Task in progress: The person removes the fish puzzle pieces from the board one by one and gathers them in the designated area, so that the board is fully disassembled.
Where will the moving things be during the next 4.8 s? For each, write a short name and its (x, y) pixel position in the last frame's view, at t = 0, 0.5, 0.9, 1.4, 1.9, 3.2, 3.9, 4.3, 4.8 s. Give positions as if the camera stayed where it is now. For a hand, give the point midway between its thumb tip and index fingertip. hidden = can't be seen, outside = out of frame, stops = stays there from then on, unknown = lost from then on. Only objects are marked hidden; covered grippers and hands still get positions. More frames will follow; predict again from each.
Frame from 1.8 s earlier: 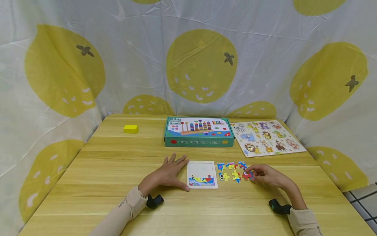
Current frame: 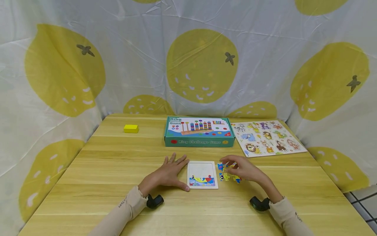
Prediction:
blue and yellow jigsaw corner piece with pink spot: (194, 182) (194, 182) (194, 182) (194, 182) (193, 181) (193, 181) (193, 180) (193, 180) (202, 177)
right hand: (219, 166) (197, 171) (194, 176) (192, 180) (192, 180) (193, 178) (191, 178) (191, 176) (200, 173)

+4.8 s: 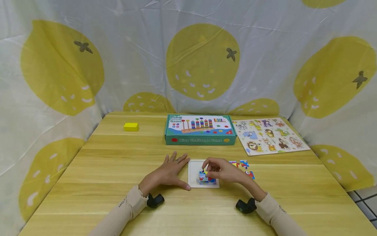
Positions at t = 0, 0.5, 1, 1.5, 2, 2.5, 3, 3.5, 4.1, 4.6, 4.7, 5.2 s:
blue and yellow jigsaw corner piece with pink spot: (203, 176) (215, 181) (227, 185) (229, 188) stops
right hand: (201, 173) (213, 177) (226, 181) (227, 183) (225, 183) (225, 184) (224, 182) (217, 175) (201, 178) (203, 180) stops

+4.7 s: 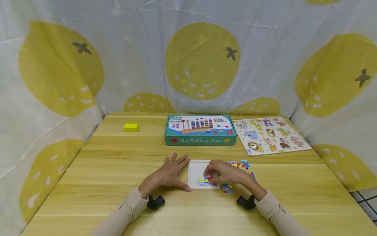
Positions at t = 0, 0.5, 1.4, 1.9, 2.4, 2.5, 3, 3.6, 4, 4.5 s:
yellow and blue jigsaw edge piece: (203, 181) (203, 182) (203, 182) (203, 183) (202, 182) (202, 182) (208, 178) (224, 176) (236, 181) (241, 183)
right hand: (204, 181) (204, 182) (204, 183) (203, 182) (202, 181) (202, 180) (208, 176) (225, 175) (238, 178) (243, 181)

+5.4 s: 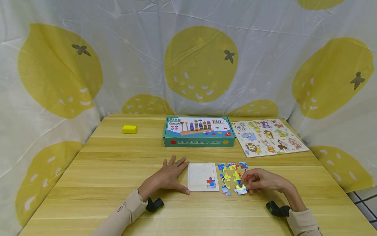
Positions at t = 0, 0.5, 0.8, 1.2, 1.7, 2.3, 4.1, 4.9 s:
right hand: (242, 186) (242, 187) (234, 181) (222, 176) (207, 178) (207, 183) (206, 182) (207, 179)

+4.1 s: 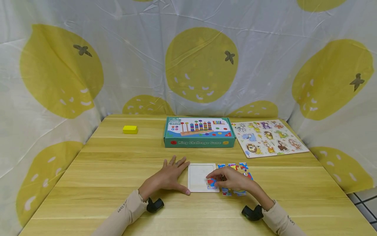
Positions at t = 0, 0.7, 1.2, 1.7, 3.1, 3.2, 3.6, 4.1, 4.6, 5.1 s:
red and blue jigsaw corner piece: (211, 184) (212, 182) (216, 179) (225, 180) (245, 185) (246, 185) (251, 187) stops
right hand: (206, 182) (207, 180) (212, 177) (221, 177) (242, 180) (243, 180) (246, 182) (249, 186) stops

